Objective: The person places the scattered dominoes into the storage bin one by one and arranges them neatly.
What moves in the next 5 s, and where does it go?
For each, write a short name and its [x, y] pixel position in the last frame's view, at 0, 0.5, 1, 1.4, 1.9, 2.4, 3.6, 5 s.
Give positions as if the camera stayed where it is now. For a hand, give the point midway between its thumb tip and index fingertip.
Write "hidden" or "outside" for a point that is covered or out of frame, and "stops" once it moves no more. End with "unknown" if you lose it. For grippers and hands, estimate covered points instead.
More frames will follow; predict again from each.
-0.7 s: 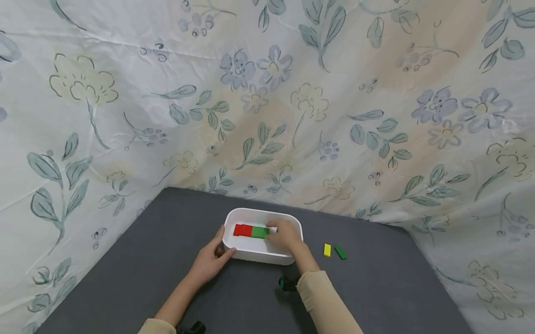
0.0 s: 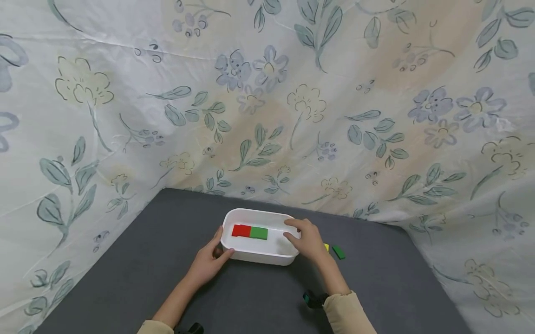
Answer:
dark green domino: [339, 251] [339, 251] [339, 251] [339, 251] [339, 251] [339, 253] [337, 252] [335, 233]
right hand: [286, 230] [314, 236] [337, 240] [349, 247] [347, 253] [345, 253] [341, 254] [338, 234]

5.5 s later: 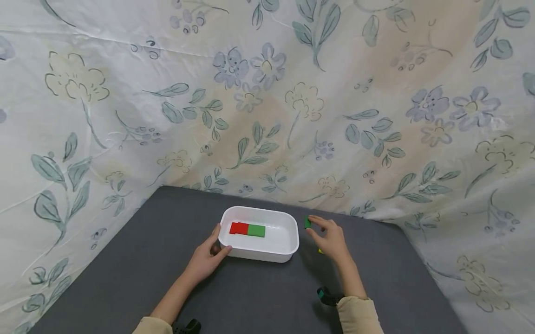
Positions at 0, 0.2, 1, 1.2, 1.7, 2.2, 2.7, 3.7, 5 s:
dark green domino: [307, 223] [298, 221] [276, 224] [273, 226] [271, 229] [268, 228] [267, 229] [268, 234] [268, 234]
right hand: [310, 225] [302, 223] [277, 226] [275, 228] [272, 232] [270, 231] [269, 232] [269, 231] [323, 233]

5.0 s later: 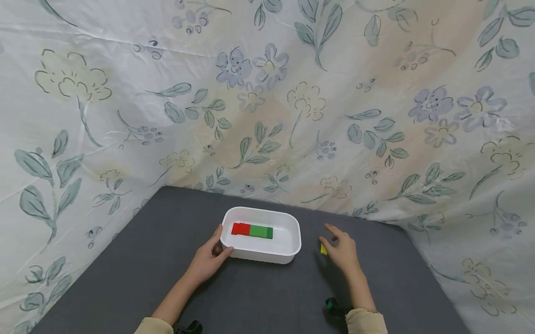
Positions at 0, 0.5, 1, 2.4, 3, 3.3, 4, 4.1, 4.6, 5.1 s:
yellow domino: [324, 249] [324, 249] [324, 248] [327, 239] [324, 230] [309, 227] [284, 227] [282, 227] [278, 230] [275, 231]
right hand: [325, 233] [336, 245] [330, 250] [331, 241] [326, 232] [311, 230] [286, 230] [283, 230] [278, 233] [277, 233]

